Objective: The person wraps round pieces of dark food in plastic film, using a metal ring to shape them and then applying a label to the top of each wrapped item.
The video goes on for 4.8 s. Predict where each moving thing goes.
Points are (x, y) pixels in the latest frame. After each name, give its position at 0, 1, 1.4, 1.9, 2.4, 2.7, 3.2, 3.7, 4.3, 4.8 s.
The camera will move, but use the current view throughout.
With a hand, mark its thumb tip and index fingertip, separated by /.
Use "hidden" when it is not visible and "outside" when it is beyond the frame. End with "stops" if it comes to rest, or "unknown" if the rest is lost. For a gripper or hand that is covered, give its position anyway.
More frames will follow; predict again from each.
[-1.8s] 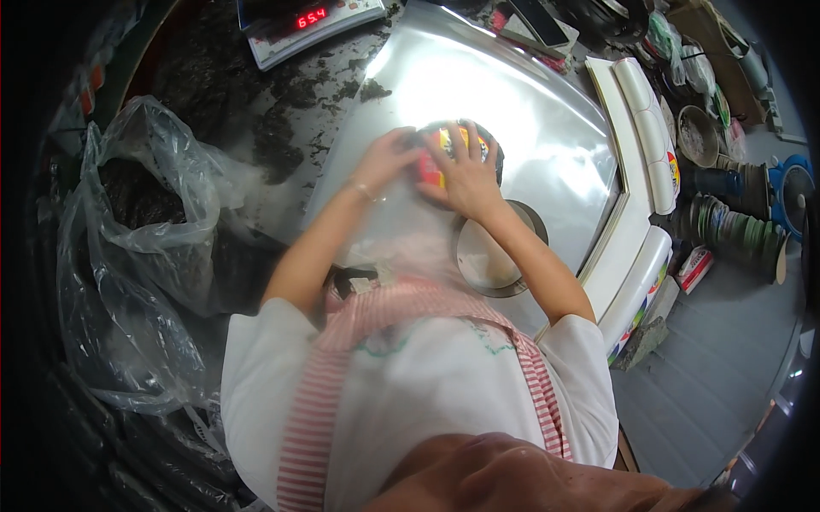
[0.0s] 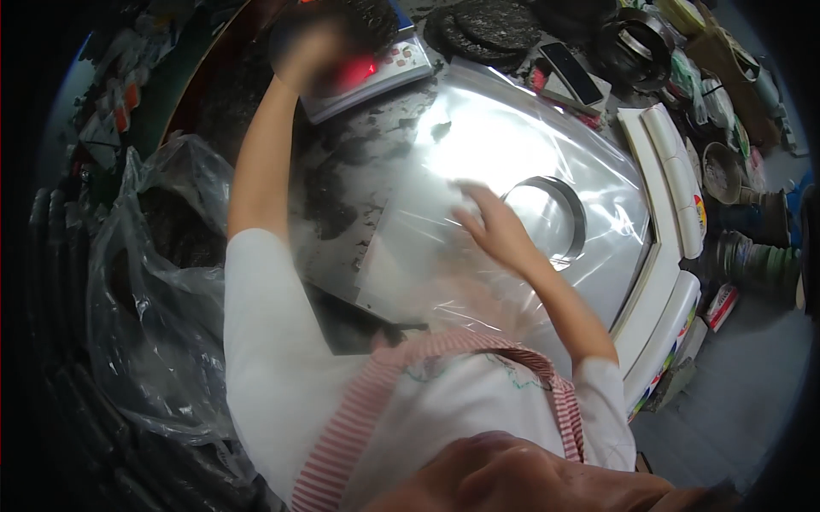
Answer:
round dark seaweed cake: (343, 23) (561, 220) (551, 231) (557, 237) (557, 237) (557, 237) (557, 237) (547, 235) stops
clear plastic film sheet: (506, 211) (506, 211) (506, 211) (540, 249) (544, 239) (544, 233) (543, 223) (537, 231) (541, 233) (544, 234)
left hand: (352, 48)/(343, 22) (508, 185)/(523, 160) (514, 208)/(516, 201) (471, 318)/(486, 308) (516, 255)/(530, 219) (517, 239)/(525, 232) (535, 248)/(542, 225) (522, 227)/(542, 205) (519, 237)/(541, 206) (511, 225)/(527, 205)
right hand: (462, 223)/(464, 199) (553, 232)/(566, 216) (513, 253)/(525, 207) (509, 287)/(509, 268) (499, 353)/(496, 322) (541, 260)/(584, 239) (573, 274)/(571, 251) (546, 233)/(544, 214) (524, 221)/(528, 217) (648, 320)/(640, 327)

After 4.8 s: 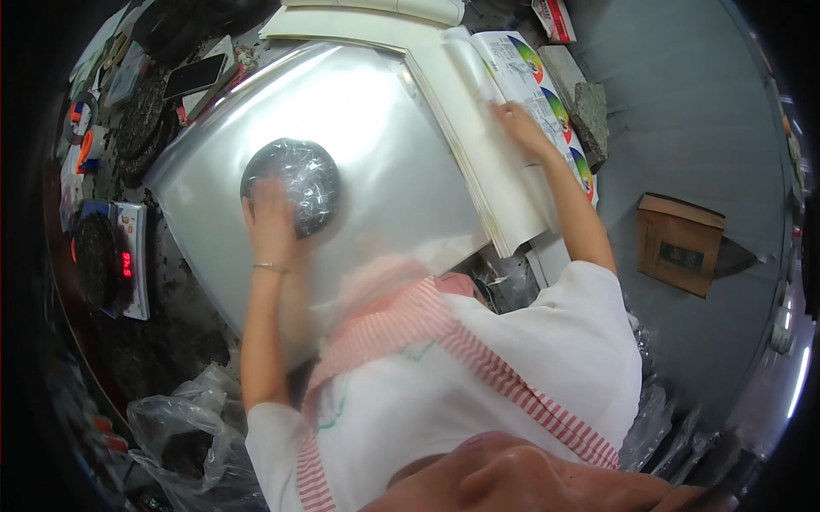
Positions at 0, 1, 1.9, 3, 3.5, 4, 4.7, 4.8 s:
round dark seaweed cake: (291, 188) (291, 188) (299, 182) (247, 200) (265, 213) (269, 217) (281, 215) (286, 215)
clear plastic film sheet: (291, 188) (291, 188) (299, 182) (247, 200) (265, 213) (269, 217) (281, 215) (286, 215)
round white label with rainbow patch: (541, 115) (607, 69) (289, 183) hidden hidden hidden hidden hidden
sheet of red and yellow labels: (383, 3) (383, 3) (383, 3) outside outside outside outside outside
left hand: (288, 205)/(279, 180) (291, 211)/(280, 184) (251, 203)/(255, 182) (231, 246)/(224, 239) (232, 248)/(230, 233) (242, 250)/(240, 231) (256, 243)/(243, 224) (262, 239)/(247, 219)
right hand: (497, 109)/(503, 119) (616, 79)/(611, 74) (292, 218)/(269, 195) (429, 15)/(434, 12) (436, 11)/(436, 11) stops

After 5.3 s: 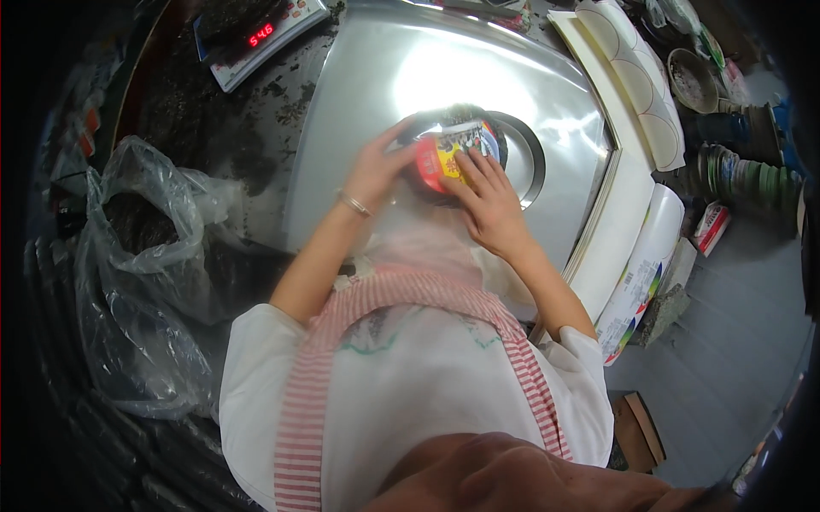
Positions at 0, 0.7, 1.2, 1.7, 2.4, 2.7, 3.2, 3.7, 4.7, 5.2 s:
metal ring mold: (497, 160) (497, 160) (491, 211) (454, 251) (467, 124) stops
round dark seaweed cake: (237, 10) (237, 10) (237, 10) (237, 10) (237, 10) (249, 1) (244, 6) (239, 5) (474, 121) (466, 122)
clear plastic film sheet: hidden hidden (439, 182) (448, 164) (440, 144) stops
left hand: (417, 150)/(413, 124) (322, 106)/(317, 93) (440, 265)/(438, 253) (449, 182)/(447, 186) (307, 23)/(304, 6) (244, 17)/(239, 5) (236, 28)/(240, 14) (198, 13)/(194, 9) (446, 120)/(449, 111) (245, 113)/(219, 106)
right hand: (471, 193)/(457, 172) (494, 201)/(500, 190) (487, 281)/(498, 273) (466, 312)/(475, 303) (434, 283)/(421, 271) (429, 280)/(420, 269) (432, 277)/(422, 268) (428, 277)/(420, 267) (446, 148)/(459, 100) (409, 228)/(395, 216)

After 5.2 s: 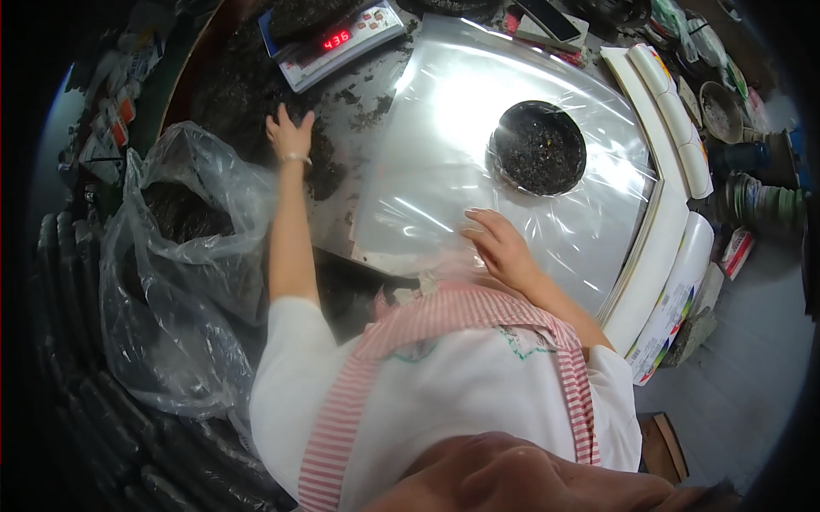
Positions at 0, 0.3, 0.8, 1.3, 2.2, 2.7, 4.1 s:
round dark seaweed cake: (539, 148) (539, 148) (539, 148) (539, 148) (539, 148) (539, 148) (529, 162)
clear plastic film sheet: (506, 166) (506, 166) (506, 166) (506, 166) (525, 167) (537, 152) (523, 161)
small clump of loose seaweed: (297, 118) (311, 107) (400, 86) (504, 126) hidden hidden hidden
left hand: (311, 116)/(283, 106) (321, 114)/(310, 102) (380, 95)/(384, 74) (489, 135)/(494, 118) (419, 170)/(433, 128) (528, 166)/(526, 154) (516, 159)/(535, 129)
right hand: (481, 244)/(471, 231) (491, 247)/(483, 235) (479, 227)/(468, 211) (500, 152)/(502, 141) (519, 236)/(522, 224) (560, 205)/(591, 189) (522, 154)/(524, 147)

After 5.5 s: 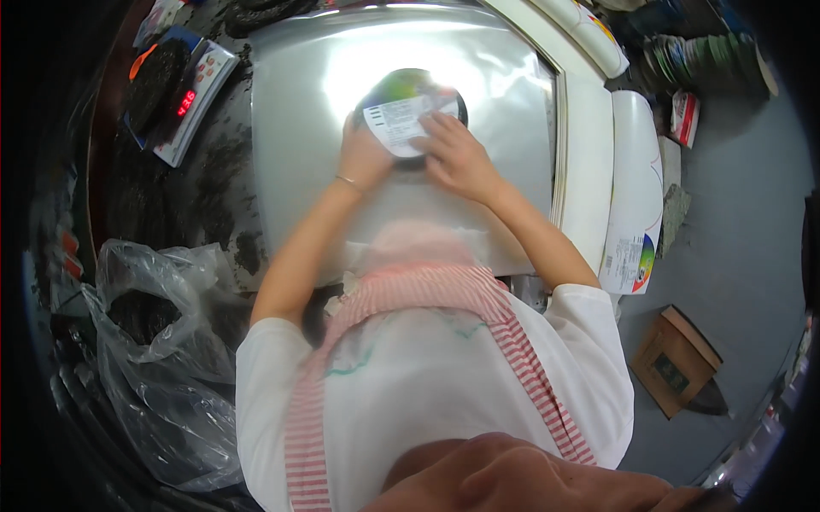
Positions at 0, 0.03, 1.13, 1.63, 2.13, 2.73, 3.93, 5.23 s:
round dark seaweed cake: (413, 119) (413, 119) (358, 111) (344, 121) (348, 124) (350, 119) (132, 106) hidden
clear plastic film sheet: (413, 119) (413, 119) (358, 111) (344, 121) (348, 124) (350, 119) (132, 106) hidden
round red and yellow label: hidden hidden outside outside outside outside (124, 113) hidden
sheet of red and yellow labels: (589, 33) (589, 33) (553, 7) (556, 1) (552, 2) outside (558, 6) (558, 6)
left hand: (393, 133)/(402, 112) (393, 133)/(403, 113) (308, 140)/(304, 116) (289, 145)/(304, 134) (293, 149)/(307, 137) (299, 144)/(310, 133) (171, 147)/(176, 136) (186, 89)/(166, 76)
right hand: (445, 139)/(428, 123) (438, 140)/(424, 125) (612, 33)/(615, 36) outside outside outside (408, 91)/(409, 60) (321, 194)/(304, 184)

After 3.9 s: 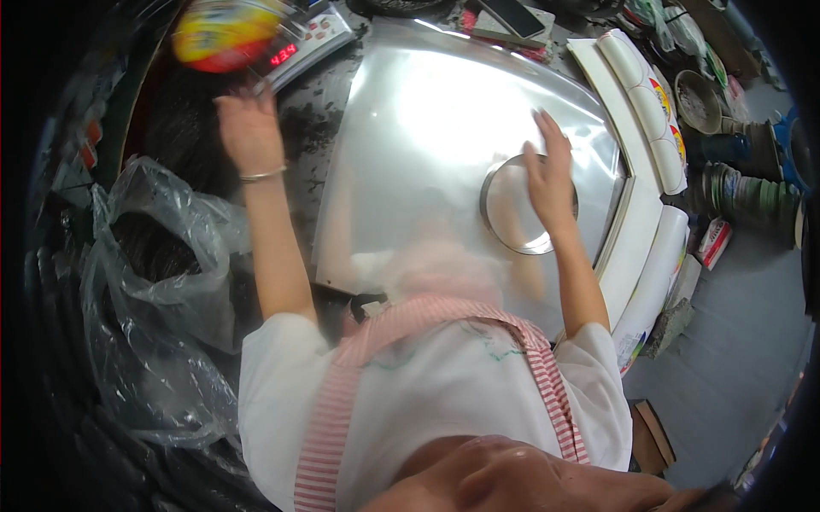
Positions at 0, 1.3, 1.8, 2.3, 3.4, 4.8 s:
round dark seaweed cake: (259, 18) (259, 18) (262, 16) (459, 125) (504, 182) (495, 183)
clear plastic film sheet: hidden (464, 173) (464, 173) (464, 173) (480, 197) (505, 180)
small clump of loose seaweed: hidden hidden (294, 135) (524, 120) hidden hidden
left hand: (262, 94)/(271, 84) (293, 40)/(278, 14) (206, 21)/(201, 23) (395, 102)/(392, 72) (426, 286)/(433, 257) (490, 177)/(496, 168)
right hand: (518, 152)/(529, 123) (408, 216)/(395, 199) (302, 142)/(290, 131) (507, 146)/(486, 99) (477, 299)/(461, 284) (522, 179)/(524, 154)

